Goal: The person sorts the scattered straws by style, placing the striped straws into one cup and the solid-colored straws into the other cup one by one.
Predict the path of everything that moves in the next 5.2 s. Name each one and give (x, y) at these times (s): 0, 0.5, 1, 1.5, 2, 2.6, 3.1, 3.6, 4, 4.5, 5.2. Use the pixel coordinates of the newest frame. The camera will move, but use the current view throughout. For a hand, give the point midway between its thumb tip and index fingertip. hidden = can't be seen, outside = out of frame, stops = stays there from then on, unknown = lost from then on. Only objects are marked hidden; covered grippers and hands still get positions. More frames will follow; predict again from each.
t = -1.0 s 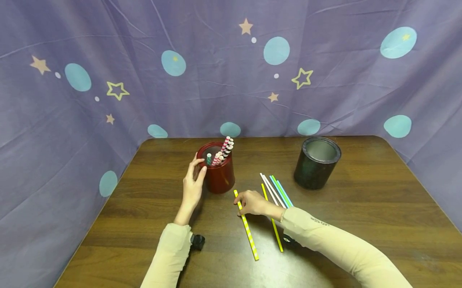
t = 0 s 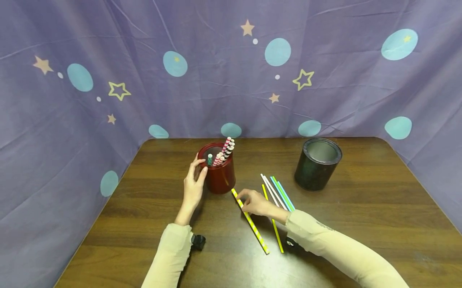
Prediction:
yellow striped straw: (250, 221) (250, 215) (250, 209) (249, 198) (251, 188) (253, 172) (255, 158) (251, 148) (248, 144) (241, 144) (232, 151)
right hand: (236, 205) (238, 197) (241, 190) (243, 181) (247, 174) (251, 167) (254, 155) (251, 145) (247, 142) (240, 142) (230, 147)

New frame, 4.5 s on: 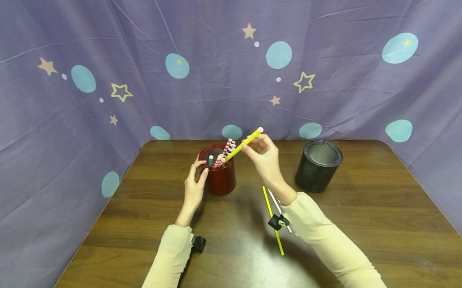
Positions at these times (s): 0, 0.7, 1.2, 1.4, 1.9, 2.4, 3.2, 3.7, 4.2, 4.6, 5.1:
yellow striped straw: (242, 146) (233, 153) (229, 156) (229, 157) (227, 158) (224, 160) stops
left hand: (202, 166) (201, 166) (201, 166) (201, 166) (201, 166) (202, 166) (195, 165) (205, 177) (244, 195) (261, 206) (269, 217)
right hand: (241, 143) (231, 148) (226, 153) (225, 155) (222, 158) (222, 156) (237, 163) (273, 166) (310, 164) (326, 165) (329, 167)

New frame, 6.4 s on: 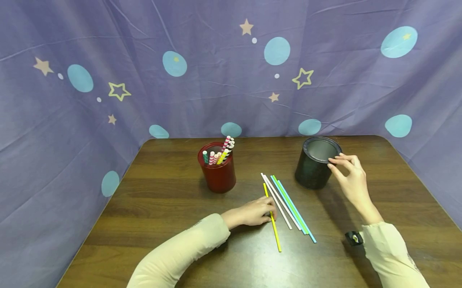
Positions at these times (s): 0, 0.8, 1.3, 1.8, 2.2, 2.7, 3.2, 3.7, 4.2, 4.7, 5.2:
solid yellow straw: (272, 218) (271, 215) (274, 210) (279, 198) (278, 185) (279, 172) (287, 159) (296, 145) (305, 140) (312, 145) (312, 154)
left hand: (268, 221) (266, 218) (269, 210) (271, 196) (273, 185) (277, 173) (285, 159) (295, 145) (304, 138) (309, 141) (306, 144)

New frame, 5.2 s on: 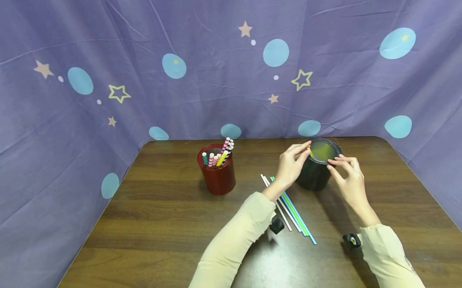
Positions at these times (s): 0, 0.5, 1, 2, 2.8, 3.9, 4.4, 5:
left hand: (305, 146) (294, 156) (288, 168) (276, 195) (272, 204) (270, 209) stops

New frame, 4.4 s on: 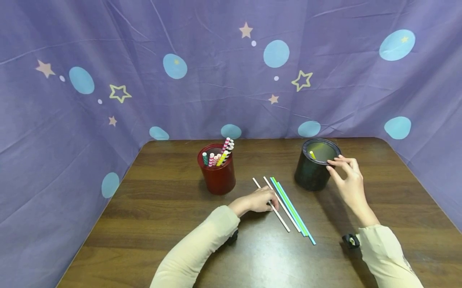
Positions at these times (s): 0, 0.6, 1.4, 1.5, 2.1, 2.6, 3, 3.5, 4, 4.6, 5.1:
solid white straw: (271, 205) (271, 204) (273, 197) (273, 196) (275, 188) (275, 181) (276, 172) (278, 163) (279, 151) (292, 145) (296, 143)
left hand: (269, 211) (269, 211) (271, 201) (271, 199) (273, 189) (273, 180) (272, 171) (272, 161) (274, 149) (284, 143) (288, 140)

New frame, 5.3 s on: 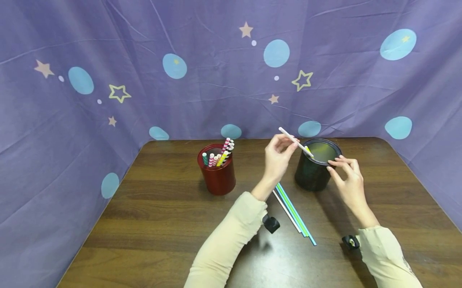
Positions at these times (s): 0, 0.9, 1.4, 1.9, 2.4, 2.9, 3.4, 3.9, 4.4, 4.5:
solid white straw: (298, 144) (313, 156) stops
left hand: (290, 140) (293, 151) (288, 163) (285, 177) (281, 189) (278, 196) (275, 200) (275, 202) stops

